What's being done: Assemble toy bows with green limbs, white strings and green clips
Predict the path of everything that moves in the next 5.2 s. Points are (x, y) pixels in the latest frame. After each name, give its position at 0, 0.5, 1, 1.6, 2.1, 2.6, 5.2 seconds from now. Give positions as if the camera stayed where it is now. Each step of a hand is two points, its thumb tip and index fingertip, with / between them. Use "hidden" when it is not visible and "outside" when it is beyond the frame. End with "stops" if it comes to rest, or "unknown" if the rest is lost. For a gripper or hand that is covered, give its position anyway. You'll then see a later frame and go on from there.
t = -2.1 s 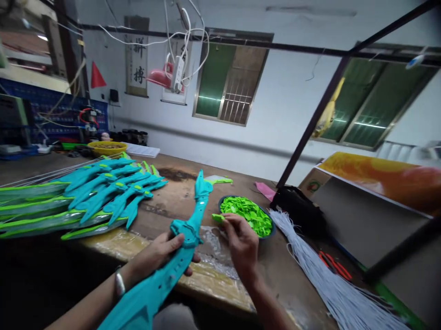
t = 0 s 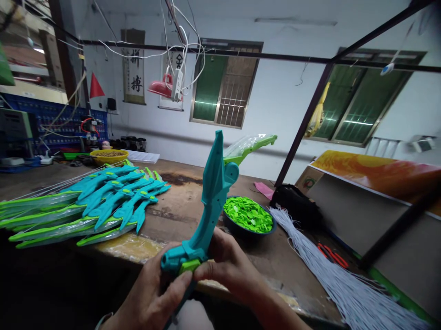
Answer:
teal toy bow with green limbs: (187, 256) (186, 260) (167, 248) (151, 237) (170, 233) (160, 246) hidden
green plastic clip: hidden hidden hidden hidden (210, 220) (171, 249) hidden
left hand: (192, 268)/(197, 251) (189, 272)/(189, 255) unknown
right hand: (194, 277)/(194, 247) (181, 282)/(189, 255) (234, 210)/(236, 209) (237, 205)/(238, 205) (209, 224)/(213, 220) (174, 254)/(173, 247) (230, 286)/(229, 279)

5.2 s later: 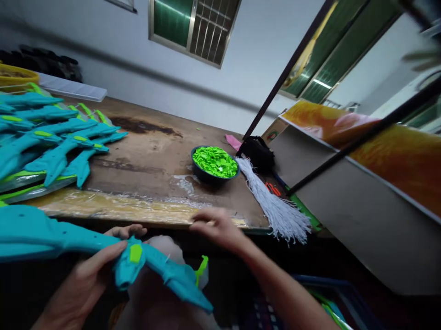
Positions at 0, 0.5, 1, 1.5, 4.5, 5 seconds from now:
teal toy bow with green limbs: hidden (86, 308) outside outside outside outside
green plastic clip: hidden (80, 317) outside outside outside outside
right hand: (194, 224)/(194, 219) (260, 206)/(262, 208) (248, 188)/(248, 191) (115, 297)/(133, 303) (190, 238)/(195, 252) unknown

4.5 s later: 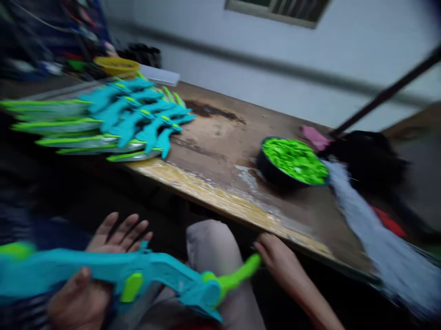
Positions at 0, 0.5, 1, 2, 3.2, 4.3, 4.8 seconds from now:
teal toy bow with green limbs: (136, 275) (166, 285) (142, 308) (143, 313) outside outside outside
green plastic clip: (132, 287) (163, 296) hidden hidden hidden hidden hidden
white string: hidden hidden hidden (134, 244) (66, 299) (78, 293) outside

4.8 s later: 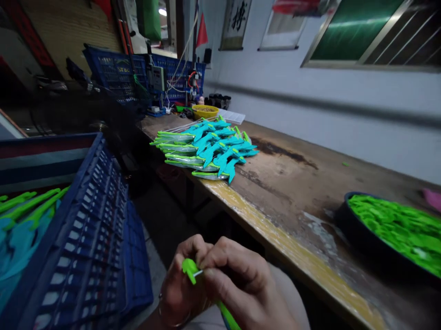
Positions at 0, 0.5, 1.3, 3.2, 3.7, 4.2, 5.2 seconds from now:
teal toy bow with green limbs: (226, 314) (188, 271) (215, 278) hidden hidden outside (227, 295)
white string: (198, 273) (194, 272) hidden hidden outside (267, 265) (231, 249)
left hand: (178, 252)/(196, 271) (174, 251)/(191, 270) (195, 228)/(210, 244) unknown
right hand: (204, 268)/(202, 285) (206, 267)/(200, 280) (215, 245)/(207, 252) outside outside (276, 276)/(273, 274) (245, 244)/(241, 253)

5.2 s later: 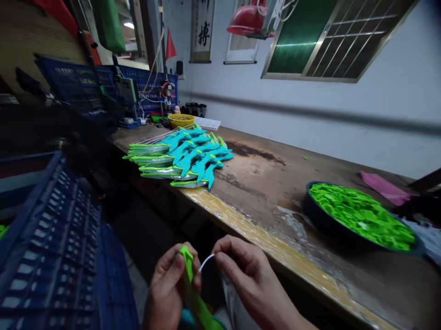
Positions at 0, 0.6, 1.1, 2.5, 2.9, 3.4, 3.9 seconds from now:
teal toy bow with green limbs: (203, 313) (158, 296) (159, 291) (202, 280) (204, 280) (201, 275) (203, 275)
white string: (206, 260) (166, 294) (166, 292) (214, 234) (213, 249) hidden hidden
left hand: (183, 250)/(192, 254) (140, 300)/(161, 284) (142, 292)/(163, 280) (210, 243)/(213, 249) (213, 244)/(214, 254) (210, 245)/(210, 261) (214, 246)/(210, 261)
right hand: (218, 252)/(215, 263) (177, 294)/(172, 295) (178, 287)/(172, 294) (222, 219)/(219, 226) (211, 253)/(220, 257) (206, 255)/(217, 259) (221, 252)/(221, 264)

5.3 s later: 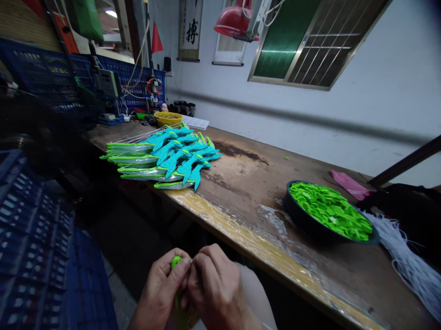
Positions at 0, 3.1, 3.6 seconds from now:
right hand: (196, 264)/(191, 278) (293, 216)/(296, 224) unknown

